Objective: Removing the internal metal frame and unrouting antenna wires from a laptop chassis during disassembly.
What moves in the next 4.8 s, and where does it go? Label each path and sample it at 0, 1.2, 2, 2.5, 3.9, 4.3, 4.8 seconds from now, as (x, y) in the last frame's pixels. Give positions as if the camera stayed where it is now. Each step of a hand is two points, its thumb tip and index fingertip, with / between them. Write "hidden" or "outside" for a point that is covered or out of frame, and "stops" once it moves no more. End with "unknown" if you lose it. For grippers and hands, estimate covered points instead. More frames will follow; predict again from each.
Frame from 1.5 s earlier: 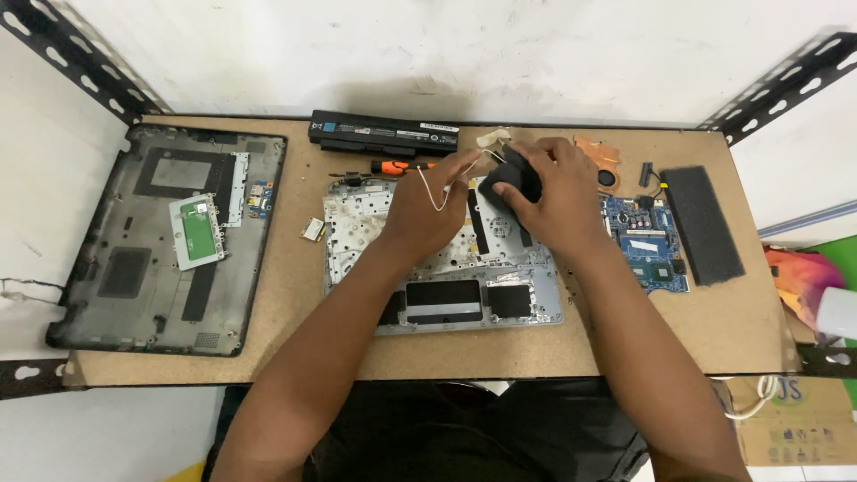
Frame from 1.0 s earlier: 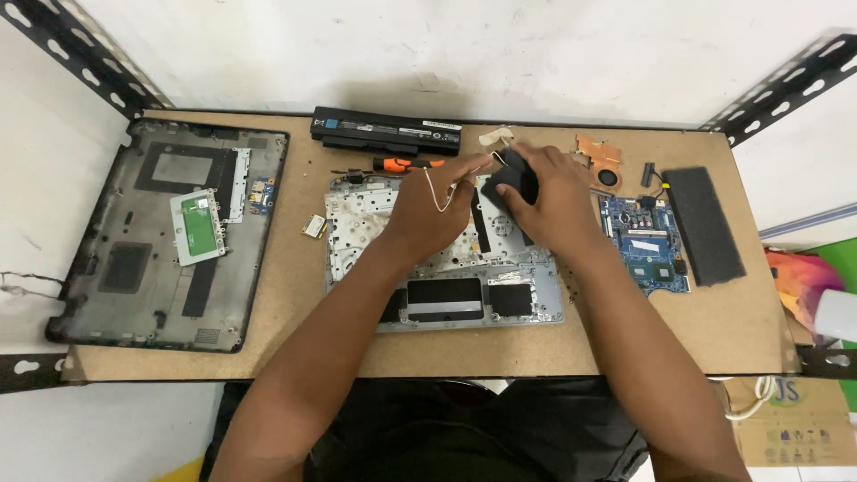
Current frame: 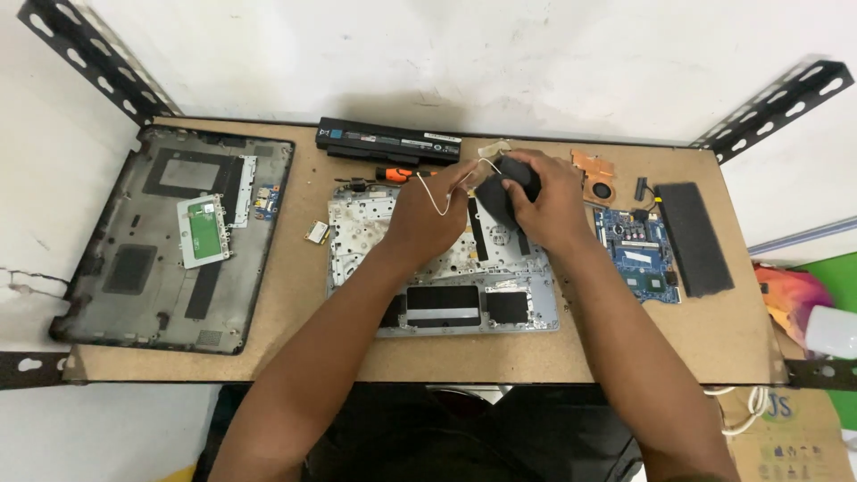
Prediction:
black foam-covered laptop component: (508, 189) (496, 182) (490, 177) (492, 176) (484, 178) (486, 176) (475, 167)
thin white antenna wire: (443, 209) (429, 190) (427, 196) (430, 202) (429, 164) stops
left hand: (461, 193)/(477, 165) (474, 175)/(466, 176) (467, 174)/(456, 169) (465, 176)/(462, 189) (454, 154)/(451, 191) (463, 162)/(458, 189) (470, 166)/(463, 191)
right hand: (506, 181)/(508, 155) (493, 168)/(486, 146) (483, 166)/(478, 142) (488, 166)/(481, 143) (481, 175)/(476, 142) (484, 174)/(487, 148) (492, 164)/(468, 150)

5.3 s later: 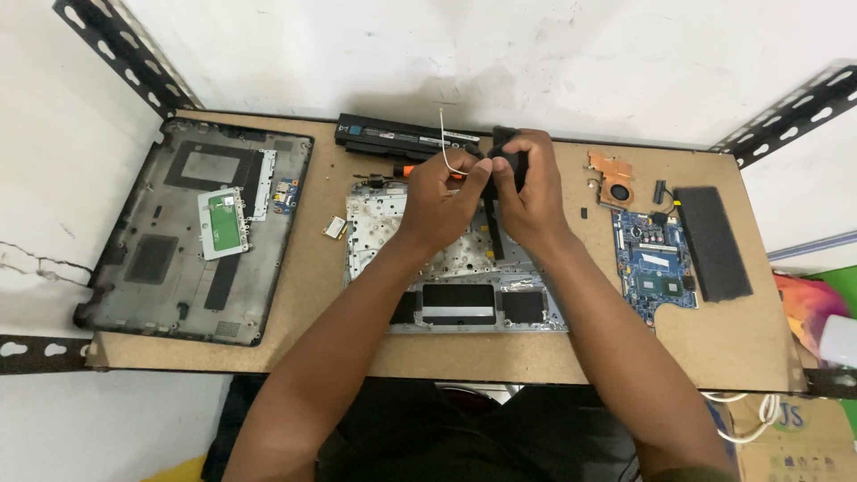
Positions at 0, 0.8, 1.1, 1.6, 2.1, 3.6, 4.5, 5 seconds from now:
black foam-covered laptop component: (506, 155) (502, 161) (501, 162) (514, 173) (506, 174) (527, 157) (526, 165) (513, 166)
left hand: (486, 160)/(482, 181) (488, 165)/(484, 187) (487, 165)/(476, 188) (476, 156)/(473, 178) (479, 161)/(477, 180) (473, 154)/(471, 177) (478, 155)/(474, 180) (466, 150)/(474, 174)
right hand: (501, 161)/(509, 151) (499, 175)/(507, 118) (500, 177)/(508, 148) (516, 181)/(505, 164) (502, 179)/(492, 159) (530, 166)/(527, 152) (533, 167)/(521, 154) (525, 173)/(511, 158)

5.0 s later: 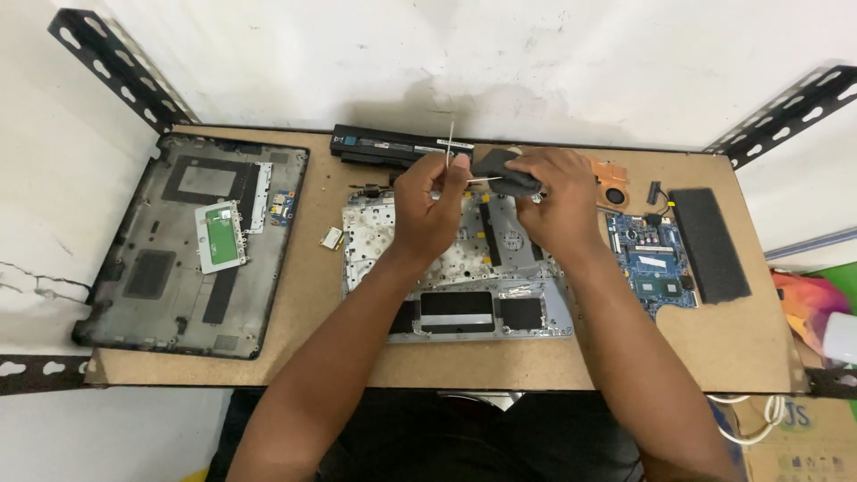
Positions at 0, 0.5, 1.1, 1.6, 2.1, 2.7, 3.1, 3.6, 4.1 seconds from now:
thin white antenna wire: (455, 171) (463, 180) (468, 178) (471, 166) (481, 168) stops
left hand: (460, 159)/(468, 182) (456, 156)/(481, 158) (465, 161)/(486, 157) (472, 162)/(479, 150) (489, 175)/(484, 161) (483, 168)/(483, 155) (490, 175)/(486, 162) (488, 174)/(487, 159) (485, 171)/(485, 157)
right hand: (520, 179)/(505, 165) (513, 185)/(497, 168) (512, 182)/(498, 168) (511, 183)/(492, 165) (518, 180)/(502, 161) (508, 180)/(495, 163) (515, 183)/(504, 163) (501, 186)/(493, 170) (504, 186)/(493, 175)

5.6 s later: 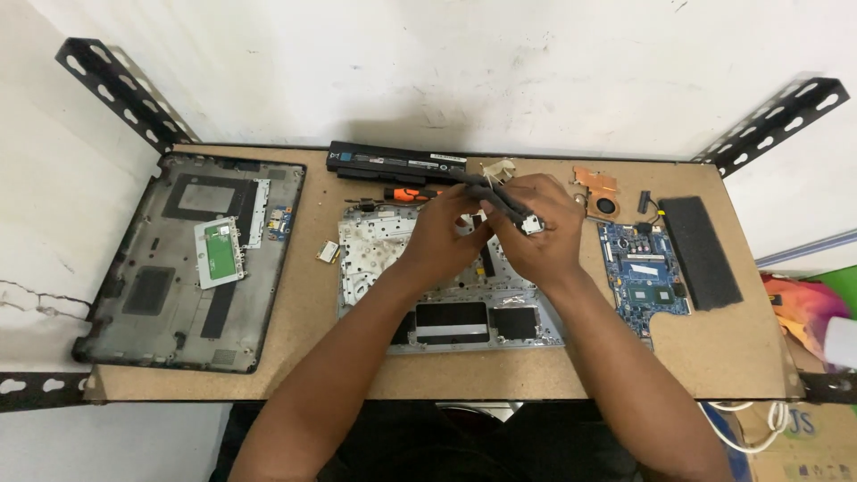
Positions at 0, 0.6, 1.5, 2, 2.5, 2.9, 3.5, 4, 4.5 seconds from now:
black foam-covered laptop component: (502, 201) (502, 196) (506, 192) (512, 188) (510, 189) (515, 186) (512, 187) stops
right hand: (491, 194)/(492, 202) (494, 196)/(496, 203) (496, 196)/(508, 202) (506, 191)/(516, 196) (504, 190)/(515, 200) (510, 186)/(518, 194) (506, 186)/(516, 197) stops

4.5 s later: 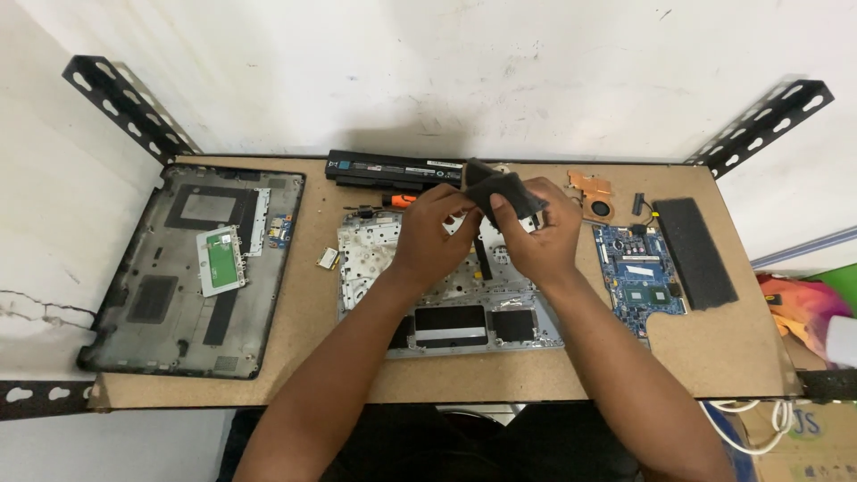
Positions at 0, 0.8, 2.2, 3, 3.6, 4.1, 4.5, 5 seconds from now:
black foam-covered laptop component: (501, 191) (488, 199) (493, 210) (492, 210) (501, 206) stops
thin white antenna wire: (473, 210) (469, 191) (466, 192) (469, 195) (469, 198) (472, 198) (477, 199) (470, 195)
left hand: (480, 210)/(482, 211) (465, 183)/(472, 185) (455, 185)/(464, 189) (465, 190)/(474, 196) stops
right hand: (495, 188)/(504, 199) (498, 192)/(487, 190) (496, 199)/(480, 190) (494, 200)/(477, 192) (488, 192)/(482, 186) (494, 190)/(489, 199) (499, 191)/(530, 174) (483, 197)/(488, 172)

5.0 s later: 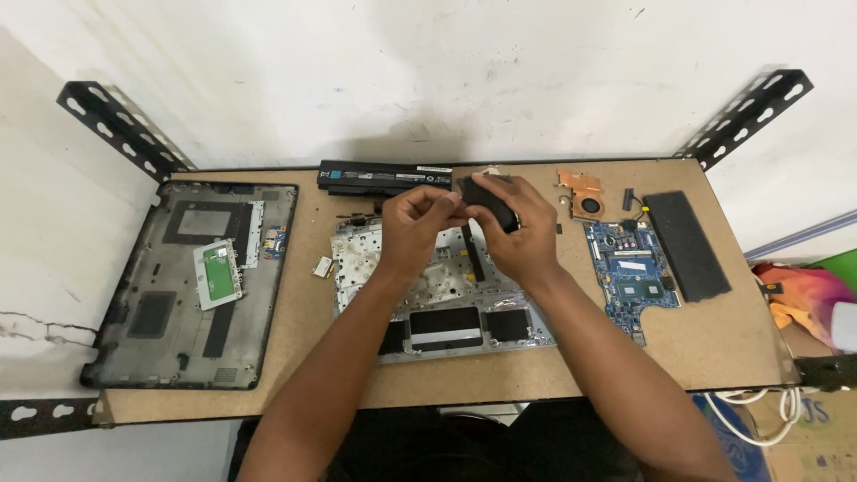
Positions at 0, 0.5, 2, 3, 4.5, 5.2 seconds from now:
black foam-covered laptop component: (487, 202) (486, 213) (502, 199) (495, 208) (519, 188) (507, 194)
thin white antenna wire: (459, 199) (459, 200) (463, 196) (455, 197) (486, 211) (477, 209)
left hand: (456, 196)/(463, 197) (453, 196)/(462, 200) (454, 188)/(461, 197) (441, 186)/(445, 197) (466, 231)/(476, 224) (470, 225)/(473, 220)
right hand: (471, 200)/(475, 176) (470, 204)/(462, 191) (480, 195)/(476, 188) (475, 200)/(470, 190) (500, 183)/(492, 173) (489, 192)/(482, 181)

